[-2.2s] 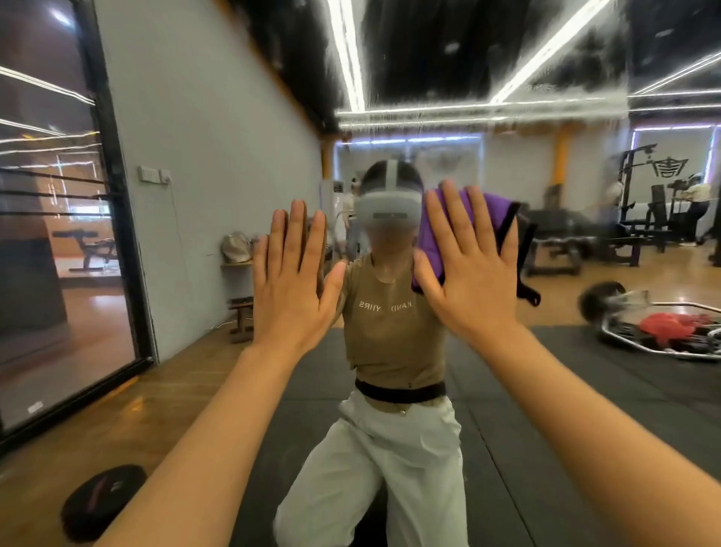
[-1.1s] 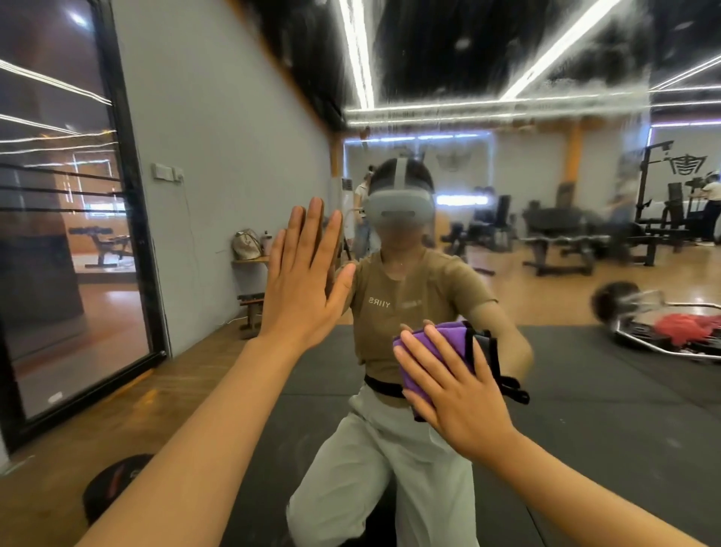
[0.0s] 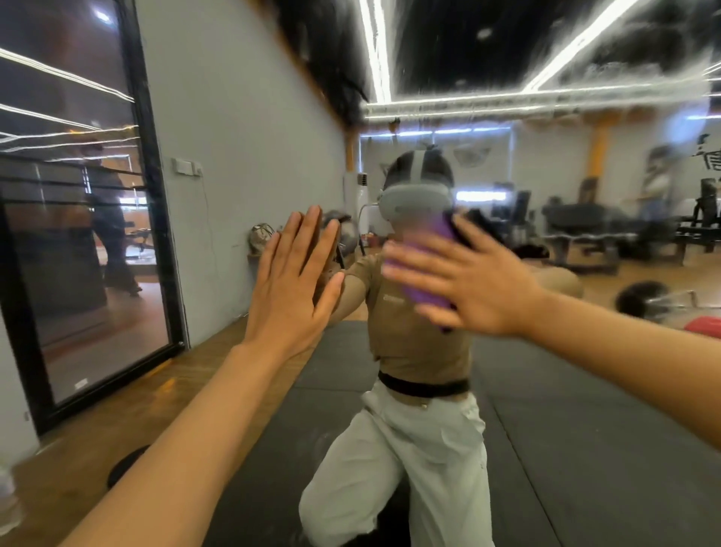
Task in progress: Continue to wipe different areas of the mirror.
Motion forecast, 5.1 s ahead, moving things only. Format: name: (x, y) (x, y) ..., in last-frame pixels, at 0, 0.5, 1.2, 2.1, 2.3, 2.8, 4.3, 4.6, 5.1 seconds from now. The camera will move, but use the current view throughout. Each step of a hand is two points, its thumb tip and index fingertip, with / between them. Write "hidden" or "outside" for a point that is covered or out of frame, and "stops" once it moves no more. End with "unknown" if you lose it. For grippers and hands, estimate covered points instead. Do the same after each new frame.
purple cleaning cloth with black trim: (439, 268) (408, 342) (415, 233) (367, 269) (357, 349) (345, 192) (298, 188) (289, 214) (288, 312)
left hand: (339, 270)/(326, 215) (317, 277)/(301, 222) (312, 281)/(292, 224) (269, 287)/(239, 232) (266, 287)/(238, 233) (243, 290)/(210, 237) (211, 288)/(196, 238) stops
right hand: (416, 297)/(387, 256) (387, 374)/(360, 330) (375, 249)/(376, 191) (332, 296)/(319, 244) (336, 388)/(309, 352) (305, 204)/(295, 153) (269, 210)/(250, 166) (258, 235)/(245, 185) (282, 345)/(245, 318)

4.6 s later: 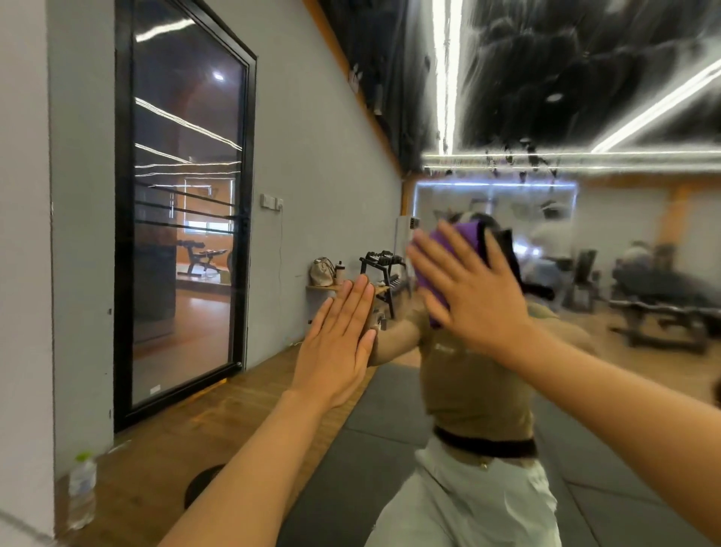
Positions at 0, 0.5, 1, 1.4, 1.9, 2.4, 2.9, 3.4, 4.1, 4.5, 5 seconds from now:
purple cleaning cloth with black trim: (456, 268) (431, 360) (416, 291) (414, 386) (432, 335) (412, 444) (440, 436) (508, 363) (544, 408) (527, 521) (605, 372)
left hand: (371, 327)/(365, 282) (365, 327)/(363, 281) (365, 326)/(358, 281) (361, 327)/(357, 281) (365, 334)/(356, 287) (357, 375)/(346, 332) (378, 379)/(345, 331) (400, 404)/(345, 331) (402, 390)/(372, 354) stops
right hand: (424, 284)/(416, 238) (423, 392)/(388, 359) (386, 313)/(377, 265) (406, 418)/(376, 379) (402, 349)/(397, 303) (398, 468)/(371, 430) (408, 453)/(401, 407) (465, 358)/(475, 315) (504, 404)/(516, 359) (491, 523)/(491, 474) (561, 360)/(580, 318)

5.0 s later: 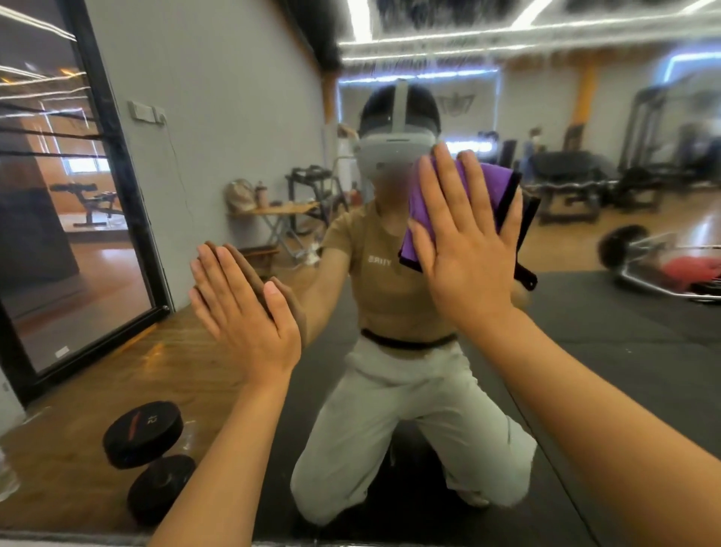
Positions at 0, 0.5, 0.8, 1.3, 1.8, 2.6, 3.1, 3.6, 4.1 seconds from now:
purple cleaning cloth with black trim: (462, 217) (470, 370) (502, 256) (511, 369) (552, 223) (610, 224) (608, 299) (607, 307) (606, 296)
left hand: (260, 282)/(212, 250) (263, 284)/(214, 252) (262, 287)/(215, 256) (263, 287)/(216, 253) (264, 285)/(215, 251) (294, 284)/(216, 253) (293, 284)/(220, 254) (294, 284)/(219, 254) (293, 288)/(224, 259)
right hand: (419, 213)/(436, 157) (442, 378)/(435, 335) (465, 258)/(469, 204) (477, 376)/(476, 331) (509, 225)/(533, 162) (572, 226)/(596, 165) (562, 298)/(588, 240) (564, 311)/(604, 253) (560, 298)/(586, 239)

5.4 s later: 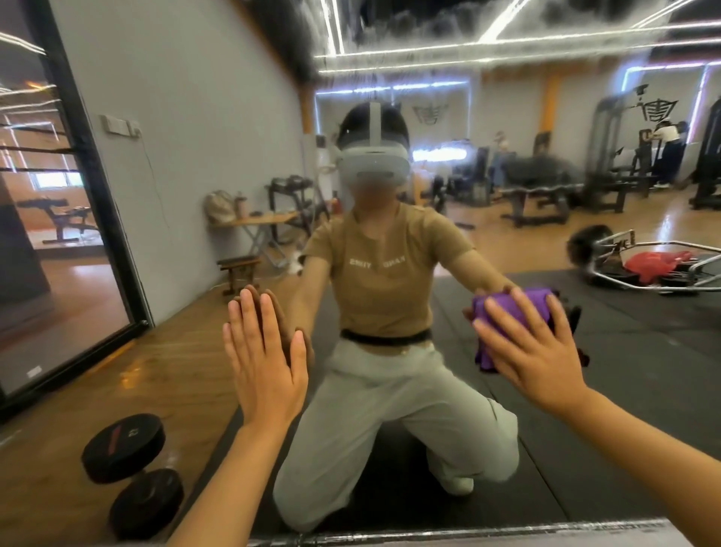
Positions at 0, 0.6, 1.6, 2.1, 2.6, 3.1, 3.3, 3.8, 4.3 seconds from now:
purple cleaning cloth with black trim: (518, 328) (544, 285) (552, 357) (530, 407) (488, 393) (486, 328) (480, 281) (416, 466) (415, 291)
left hand: (294, 331)/(257, 293) (293, 329)/(255, 296) (300, 325)/(254, 296) (301, 327)/(254, 297) (302, 324)/(255, 296) (300, 330)/(258, 298) (295, 334)/(257, 299) (294, 337)/(259, 301) (281, 344)/(258, 301)
right hand: (487, 343)/(476, 310) (516, 299)/(506, 263) (518, 371)/(514, 331) (515, 425)/(490, 397) (464, 412)/(450, 378) (460, 345)/(441, 310) (445, 289)/(450, 243) (427, 497)/(389, 476) (386, 300)/(384, 256)

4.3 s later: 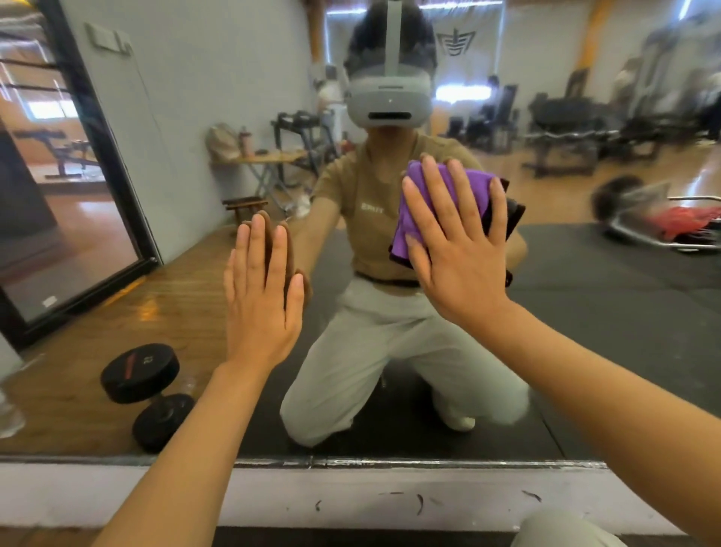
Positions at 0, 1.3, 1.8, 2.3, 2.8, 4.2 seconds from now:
purple cleaning cloth with black trim: (448, 214) (342, 369) (369, 179) (324, 330) (288, 245) (265, 389)
left hand: (292, 271)/(267, 221) (256, 295)/(241, 250) (250, 303)/(239, 259) (241, 306)/(236, 259) (195, 294)/(169, 241) (181, 308)/(167, 260)
right hand: (414, 224)/(415, 170) (347, 394)/(309, 369) (335, 186)/(336, 126) (324, 346)/(287, 316) (264, 268)/(239, 219) (280, 402)/(226, 389)

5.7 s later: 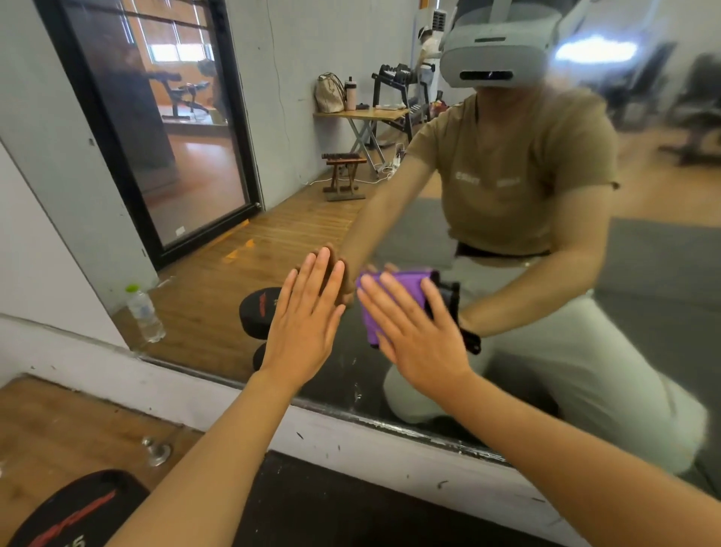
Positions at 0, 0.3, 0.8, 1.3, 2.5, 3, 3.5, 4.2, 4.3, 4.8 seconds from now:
purple cleaning cloth with black trim: (400, 308) (374, 394) (387, 342) (374, 408) (354, 396) (364, 402) (375, 371) (384, 411) (387, 414) (373, 384)
right hand: (378, 323)/(364, 281) (388, 418)/(349, 390) (385, 362)/(357, 324) (385, 434)/(350, 409) (349, 418)/(335, 384) (373, 423)/(344, 390) (372, 394)/(352, 357) (391, 435)/(364, 400) (394, 443)/(368, 412) (380, 420)/(350, 389)

